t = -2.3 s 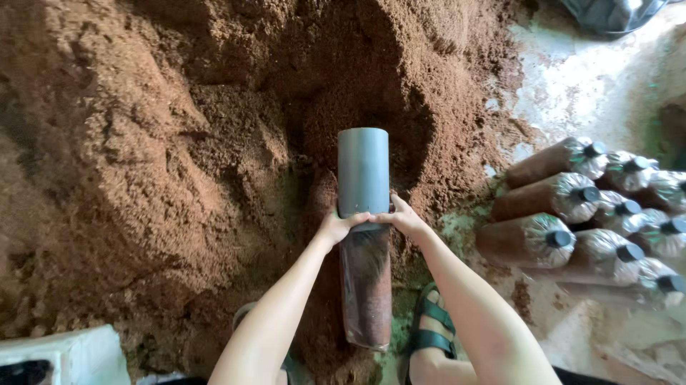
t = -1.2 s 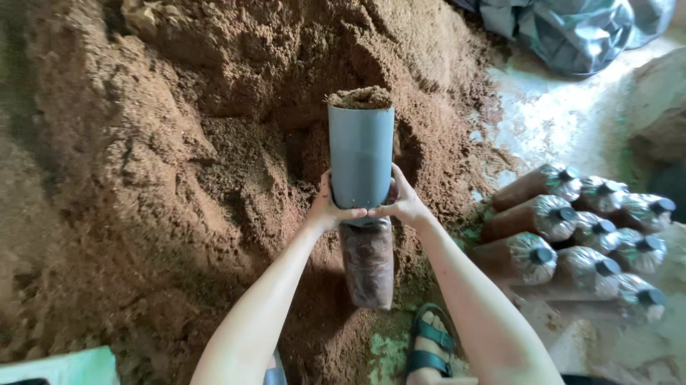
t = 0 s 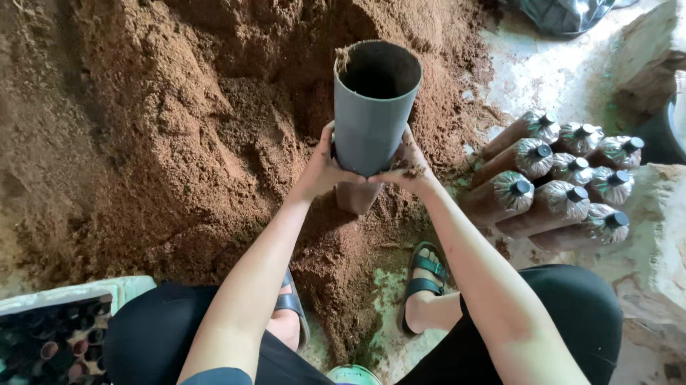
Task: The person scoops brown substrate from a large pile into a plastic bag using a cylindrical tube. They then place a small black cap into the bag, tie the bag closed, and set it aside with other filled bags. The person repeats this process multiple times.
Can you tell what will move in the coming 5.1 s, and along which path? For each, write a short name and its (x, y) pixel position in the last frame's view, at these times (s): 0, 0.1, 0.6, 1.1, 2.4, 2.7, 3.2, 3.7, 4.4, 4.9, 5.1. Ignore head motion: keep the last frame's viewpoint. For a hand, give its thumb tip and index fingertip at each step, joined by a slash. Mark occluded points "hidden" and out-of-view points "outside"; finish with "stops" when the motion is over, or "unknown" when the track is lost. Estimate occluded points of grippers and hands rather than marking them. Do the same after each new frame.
gray cylindrical tube: (372, 112) (374, 114) (369, 114) (367, 112) (375, 120) (377, 115) (369, 112) (378, 112) (368, 109) (381, 49) (364, 69)
clear plastic bag of substrate: (358, 195) (356, 195) (357, 197) (359, 194) (354, 198) (354, 193) (358, 196) (358, 195) (357, 195) (362, 163) (365, 163)
left hand: (372, 183)/(344, 117) (372, 186)/(344, 119) (374, 189)/(337, 120) (372, 182)/(336, 117) (371, 194)/(344, 123) (368, 187)/(342, 118) (366, 187)/(335, 111) (368, 186)/(349, 131) (375, 190)/(346, 134) (364, 176)/(344, 138) (359, 159)/(346, 144)
right hand: (367, 186)/(391, 119) (368, 189)/(391, 122) (373, 186)/(395, 127) (395, 207)/(405, 158) (361, 188)/(383, 139) (362, 182)/(386, 130) (360, 183)/(384, 130) (365, 180)/(389, 130) (351, 139)/(406, 62) (366, 66)/(427, 27) (350, 90)/(397, 51)

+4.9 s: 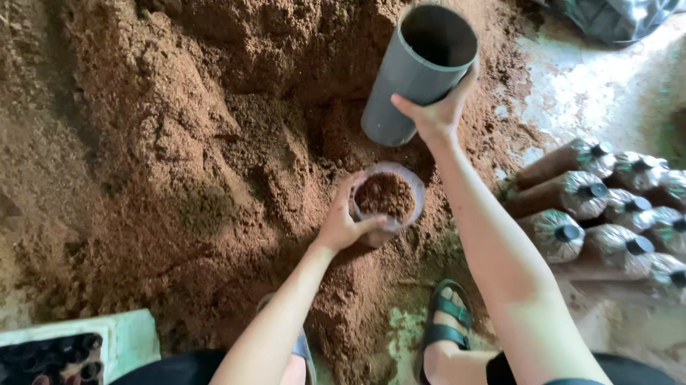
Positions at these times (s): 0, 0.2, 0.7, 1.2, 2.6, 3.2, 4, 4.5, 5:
gray cylindrical tube: (416, 77) (391, 92) (360, 108) (363, 113) stops
clear plastic bag of substrate: (385, 203) (389, 203) (391, 200) (386, 206) (492, 321) (483, 314) (477, 321) (500, 324) (482, 322)
left hand: (388, 220)/(365, 172) (382, 199)/(367, 177) (367, 187)/(368, 182) (377, 191)/(359, 195) (464, 297)/(454, 292) (468, 284)/(459, 286) (459, 290)/(447, 283) (476, 291)/(460, 294) (464, 296)/(443, 288)
right hand: (395, 93)/(472, 49) (373, 113)/(430, 70) (350, 131)/(384, 80) (411, 190)/(431, 196) (542, 335)/(555, 354) (517, 318)/(517, 331) (513, 336)/(507, 354) (553, 347)/(540, 362) (504, 340)/(511, 364)

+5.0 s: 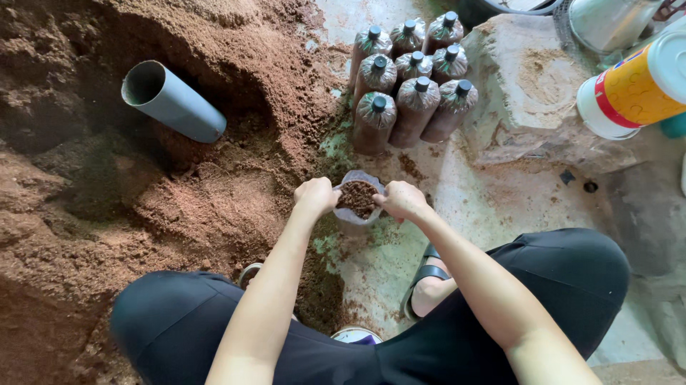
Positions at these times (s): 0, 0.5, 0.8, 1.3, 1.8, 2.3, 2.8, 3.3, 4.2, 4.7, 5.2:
clear plastic bag of substrate: (358, 200) (369, 189) (358, 205) (369, 186) (362, 200) (370, 197) (367, 200) (363, 197) (370, 202) stops
left hand: (338, 191)/(326, 197) (339, 184)/(328, 199) (349, 198)/(327, 208) (336, 178)/(325, 198) (348, 203)/(329, 214) (338, 195)/(331, 210) (336, 195)/(329, 207) (345, 193)/(327, 191) (357, 200)/(338, 199) (330, 191)/(326, 141) (370, 157)/(362, 145)
right hand: (372, 200)/(388, 213) (406, 183)/(414, 198) (371, 200)/(391, 215) (409, 182)/(416, 192) (384, 196)/(397, 211) (398, 193)/(412, 205) (395, 201)/(401, 204) (383, 192)/(400, 202) (387, 190)/(404, 194) (406, 185)/(402, 166) (374, 157)/(373, 141)

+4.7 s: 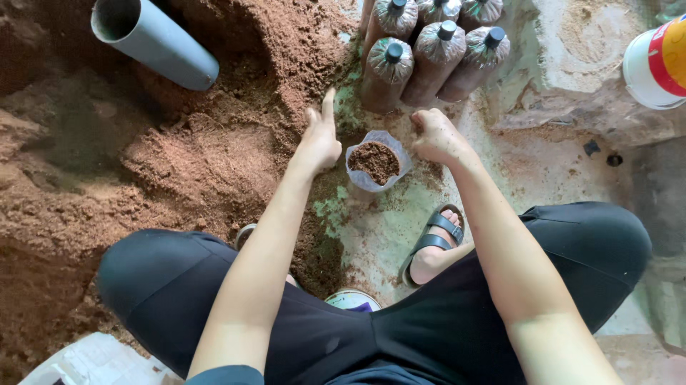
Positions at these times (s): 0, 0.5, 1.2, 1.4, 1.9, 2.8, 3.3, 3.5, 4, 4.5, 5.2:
left hand: (332, 151)/(329, 92) (378, 114)/(370, 100) (349, 97)/(357, 98) (315, 76)/(352, 93) (231, 93)/(252, 112) outside outside outside outside outside outside
right hand: (416, 147)/(413, 125) (383, 114)/(383, 95) (354, 110)/(345, 91) (357, 111)/(343, 90) (302, 124)/(281, 106) outside outside outside outside outside outside

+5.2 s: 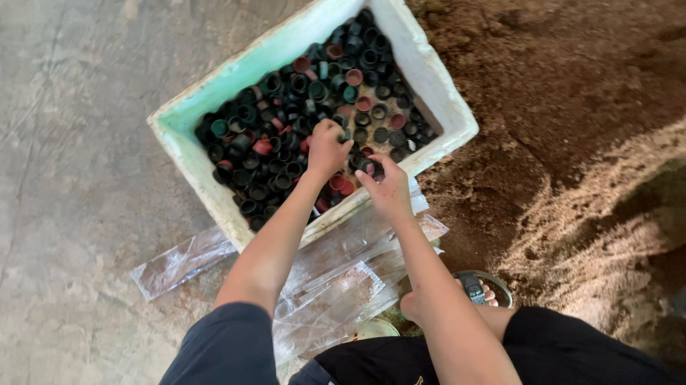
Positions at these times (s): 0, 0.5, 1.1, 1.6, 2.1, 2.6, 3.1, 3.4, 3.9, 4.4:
small black plastic ring: (371, 168) (506, 181) outside outside outside outside hidden hidden hidden hidden
small black cap: (343, 136) (488, 166) outside outside outside outside outside outside outside outside
left hand: (351, 141)/(341, 140) (495, 179)/(507, 155) outside outside outside outside outside outside outside outside
right hand: (357, 174)/(368, 160) (510, 166)/(520, 188) outside outside outside outside outside outside outside outside

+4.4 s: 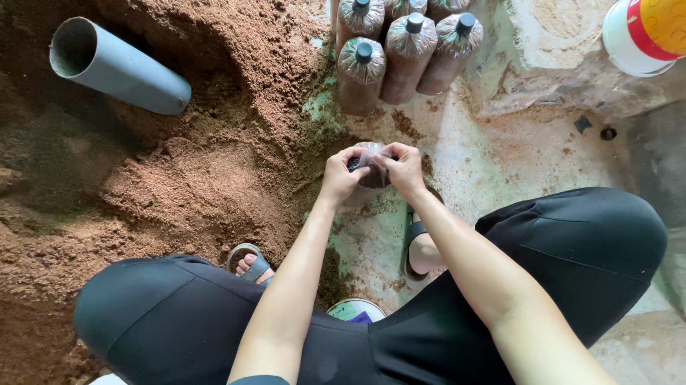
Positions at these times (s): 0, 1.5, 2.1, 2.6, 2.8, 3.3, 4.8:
clear plastic bag of substrate: (371, 167) (343, 180) (342, 176) (349, 172) (348, 172) (354, 173) (346, 172)
small black cap: (353, 164) (323, 165) (320, 173) (340, 173) (342, 174) (338, 167) (331, 169)
left hand: (373, 169)/(371, 155) (341, 169)/(341, 164) (337, 172)/(333, 170) (363, 179)/(352, 154) (355, 174)/(350, 160) (360, 160)/(359, 150) (351, 167)/(342, 167)
right hand: (376, 156)/(377, 153) (351, 189)/(353, 158) (354, 169)/(353, 167) (356, 162)/(353, 157) (347, 150)/(349, 153) (356, 159)/(362, 164) (351, 154)/(358, 140)

